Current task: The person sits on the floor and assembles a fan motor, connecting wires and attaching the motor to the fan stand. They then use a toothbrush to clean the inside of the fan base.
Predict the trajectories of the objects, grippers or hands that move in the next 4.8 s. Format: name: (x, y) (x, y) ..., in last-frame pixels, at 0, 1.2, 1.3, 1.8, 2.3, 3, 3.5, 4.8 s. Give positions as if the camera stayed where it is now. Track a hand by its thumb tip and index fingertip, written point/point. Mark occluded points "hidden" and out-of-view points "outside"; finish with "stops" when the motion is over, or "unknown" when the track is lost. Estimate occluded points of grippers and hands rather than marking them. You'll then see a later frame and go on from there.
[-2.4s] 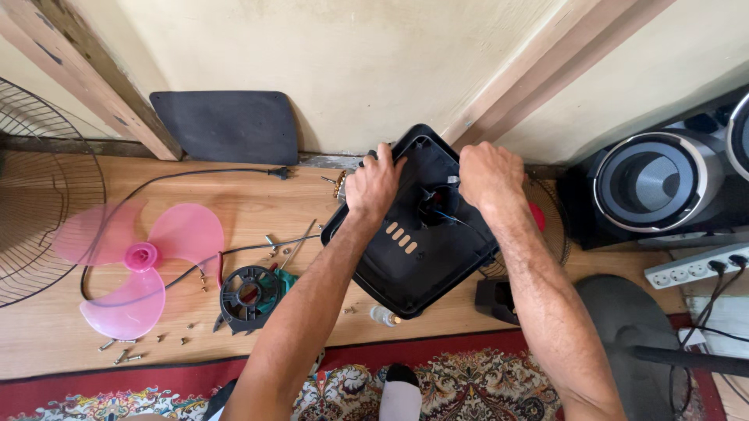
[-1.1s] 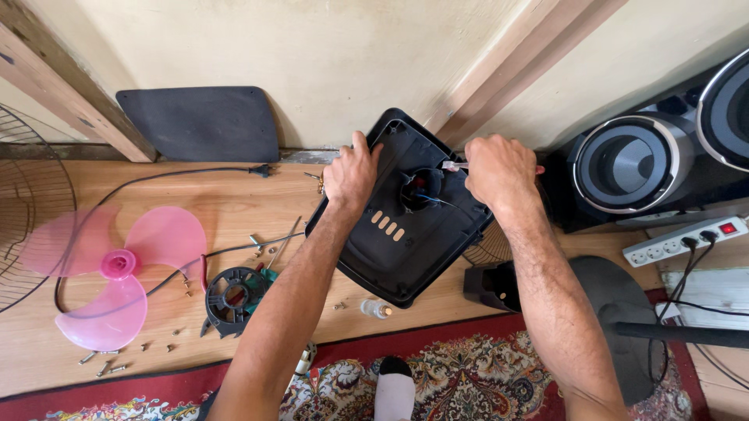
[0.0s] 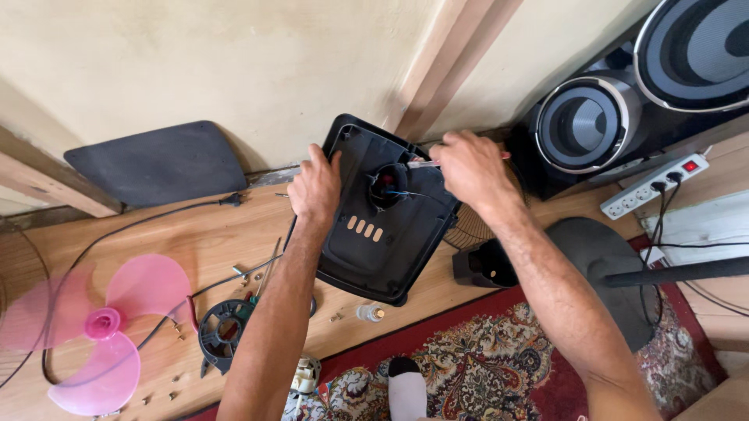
black plastic fan base with stand: (374, 210) (379, 208) (379, 208) (375, 203) (378, 195) (380, 195) (383, 194) (385, 192)
toothbrush: (454, 160) (487, 183) (489, 182) (469, 176) (424, 200) (424, 213) (397, 224) (371, 221)
left hand: (339, 153)/(317, 160) (331, 155)/(309, 163) (329, 154)/(308, 163) (325, 153)/(302, 158) (325, 147)/(303, 153) (325, 149)/(305, 157) (326, 150)/(308, 159) (329, 151)/(310, 162)
right hand: (450, 167)/(439, 161) (485, 191)/(480, 187) (487, 190)/(482, 185) (465, 184)/(460, 173) (420, 207)/(417, 202) (418, 217)/(420, 213) (390, 229)/(386, 224) (356, 227)/(357, 222)

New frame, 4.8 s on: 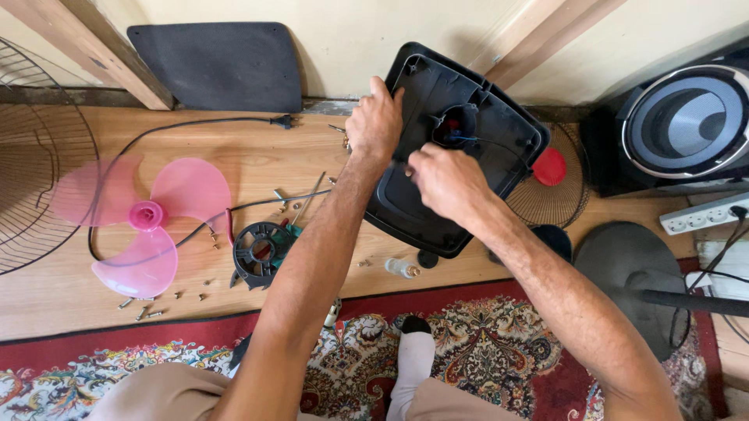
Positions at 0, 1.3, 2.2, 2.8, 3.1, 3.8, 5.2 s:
toothbrush: (435, 175) (419, 211) (478, 208) (465, 182) (424, 192) (413, 199) (418, 186)
left hand: (402, 90)/(378, 97) (399, 96)/(375, 101) (387, 95)/(362, 101) (389, 98)/(364, 104) (385, 97)/(362, 105) (384, 97)/(361, 107) (393, 103)/(370, 108)
right hand: (417, 179)/(419, 173) (417, 218)/(414, 210) (474, 222)/(468, 214) (454, 193)/(449, 188) (413, 204)/(412, 197) (405, 207)/(405, 203) (411, 193)/(414, 185)

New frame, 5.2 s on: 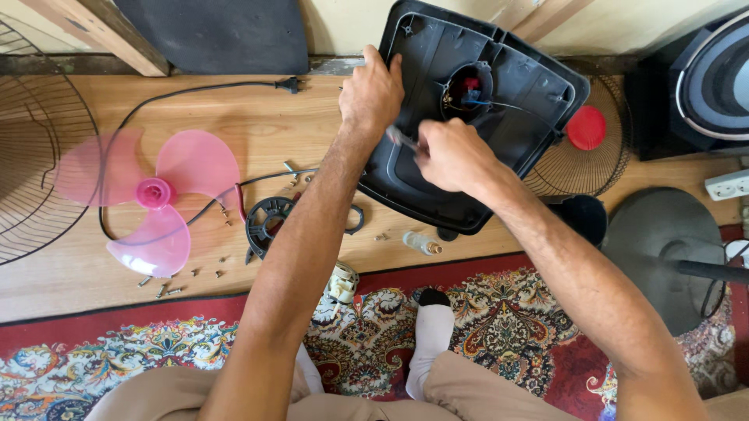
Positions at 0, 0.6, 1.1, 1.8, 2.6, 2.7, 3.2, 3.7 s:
black plastic fan base with stand: (467, 115) (455, 118) (442, 129) (431, 140) (418, 143) stops
toothbrush: (428, 152) (450, 141) (445, 150) (436, 170) (506, 232) (502, 227) (475, 219) (472, 214)
left hand: (399, 57)/(373, 65) (392, 63)/(367, 65) (389, 83)/(369, 79) (389, 98)/(366, 85) (489, 224)/(491, 216) (486, 240)/(485, 228) (437, 261)/(445, 235) (454, 246)/(433, 230)
right hand: (420, 160)/(424, 151) (449, 152)/(450, 144) (445, 158)/(445, 150) (434, 179)/(436, 169) (489, 239)/(487, 234) (487, 234)/(482, 228) (485, 227)/(474, 220) (477, 223)/(475, 215)

